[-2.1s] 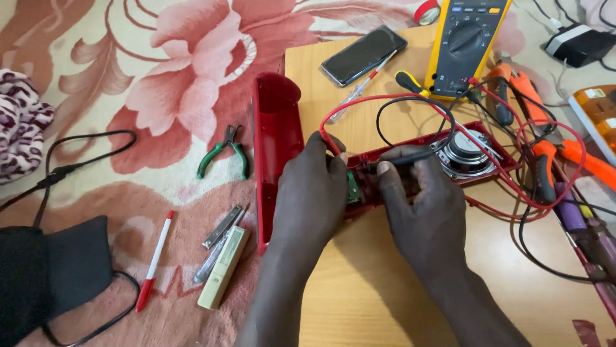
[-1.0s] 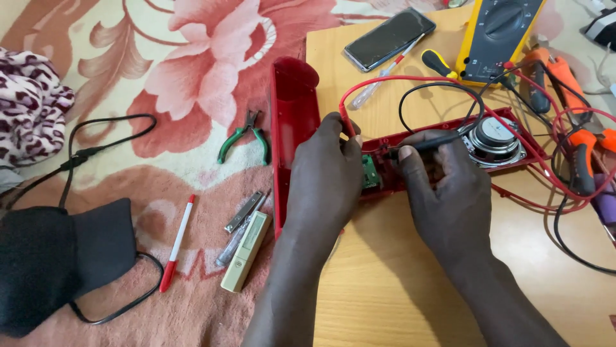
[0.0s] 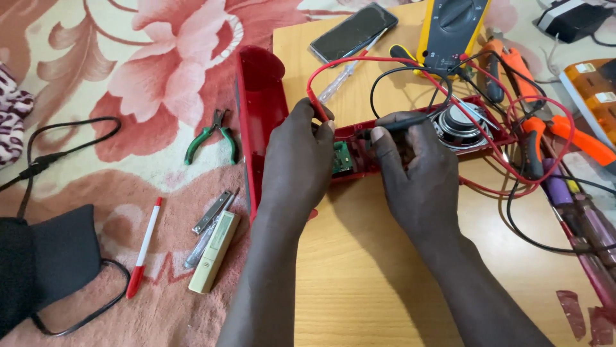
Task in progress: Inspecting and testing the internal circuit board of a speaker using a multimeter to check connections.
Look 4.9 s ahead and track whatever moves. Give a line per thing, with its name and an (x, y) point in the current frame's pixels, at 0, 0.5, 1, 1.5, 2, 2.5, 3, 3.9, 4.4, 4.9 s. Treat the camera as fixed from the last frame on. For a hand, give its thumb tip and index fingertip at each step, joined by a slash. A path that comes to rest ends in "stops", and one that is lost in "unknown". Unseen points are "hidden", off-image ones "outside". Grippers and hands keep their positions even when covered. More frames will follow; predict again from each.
red multimeter probe: (321, 112) (318, 114) (318, 123) (313, 126) (313, 125) (315, 127) (313, 127) (316, 129) (314, 127) (312, 124)
black multimeter probe: (395, 126) (387, 134) (379, 146) (377, 147) (379, 147) (376, 147) (381, 142) (382, 133) stops
left hand: (323, 125)/(331, 127) (321, 129)/(324, 137) (319, 134)/(321, 137) (316, 139)/(320, 137) (317, 142)/(320, 139) (321, 142)/(325, 141) (318, 145)/(323, 143) (313, 144)/(324, 147) (314, 142)/(321, 144) (315, 141)/(316, 149)
right hand: (381, 130)/(382, 127) (371, 141)/(377, 133) (361, 151)/(364, 144) (358, 151)/(364, 144) (360, 153)/(365, 143) (359, 153)/(365, 143) (367, 145)/(374, 138) (372, 135)/(378, 132) (371, 134)/(370, 137) (369, 138)/(369, 139)

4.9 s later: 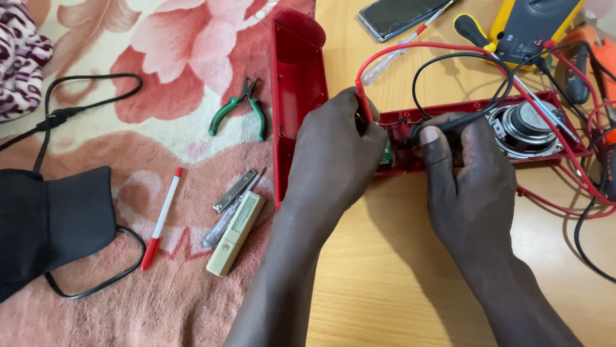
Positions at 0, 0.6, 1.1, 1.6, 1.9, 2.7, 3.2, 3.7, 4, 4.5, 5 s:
red multimeter probe: (367, 108) (373, 115) (374, 116) (374, 117) (374, 117) (376, 116) (375, 114) (375, 114) (370, 109) (355, 100) (354, 102)
left hand: (367, 128)/(367, 138) (382, 133)/(375, 144) (380, 136)/(375, 145) (378, 139)/(374, 148) (380, 138)/(374, 147) (382, 138)/(373, 148) (383, 133)/(377, 147) (383, 132)/(377, 147) (377, 127)/(373, 141) (354, 120)/(353, 126) (354, 123)/(352, 135)

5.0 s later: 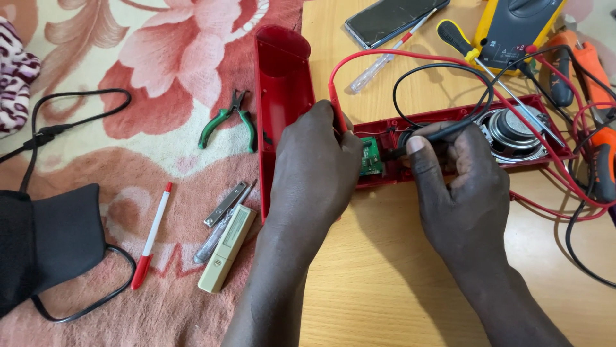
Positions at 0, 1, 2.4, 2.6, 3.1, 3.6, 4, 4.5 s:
black multimeter probe: (431, 137) (424, 147) (420, 144) (421, 147) (412, 152) stops
left hand: (340, 135)/(338, 147) (337, 131)/(333, 134) (329, 133)/(331, 141) stops
right hand: (418, 139)/(418, 141) (410, 147)/(419, 141) (409, 144)/(415, 139) (409, 147)/(413, 143) (400, 153)/(405, 145) (398, 155)/(406, 146) stops

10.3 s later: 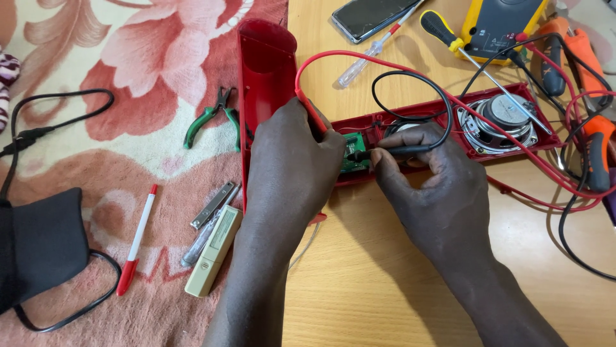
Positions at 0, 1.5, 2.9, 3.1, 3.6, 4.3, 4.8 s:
red multimeter probe: (314, 115) (334, 99) (329, 100) stops
left hand: (324, 135)/(314, 145) (339, 125)/(329, 132) stops

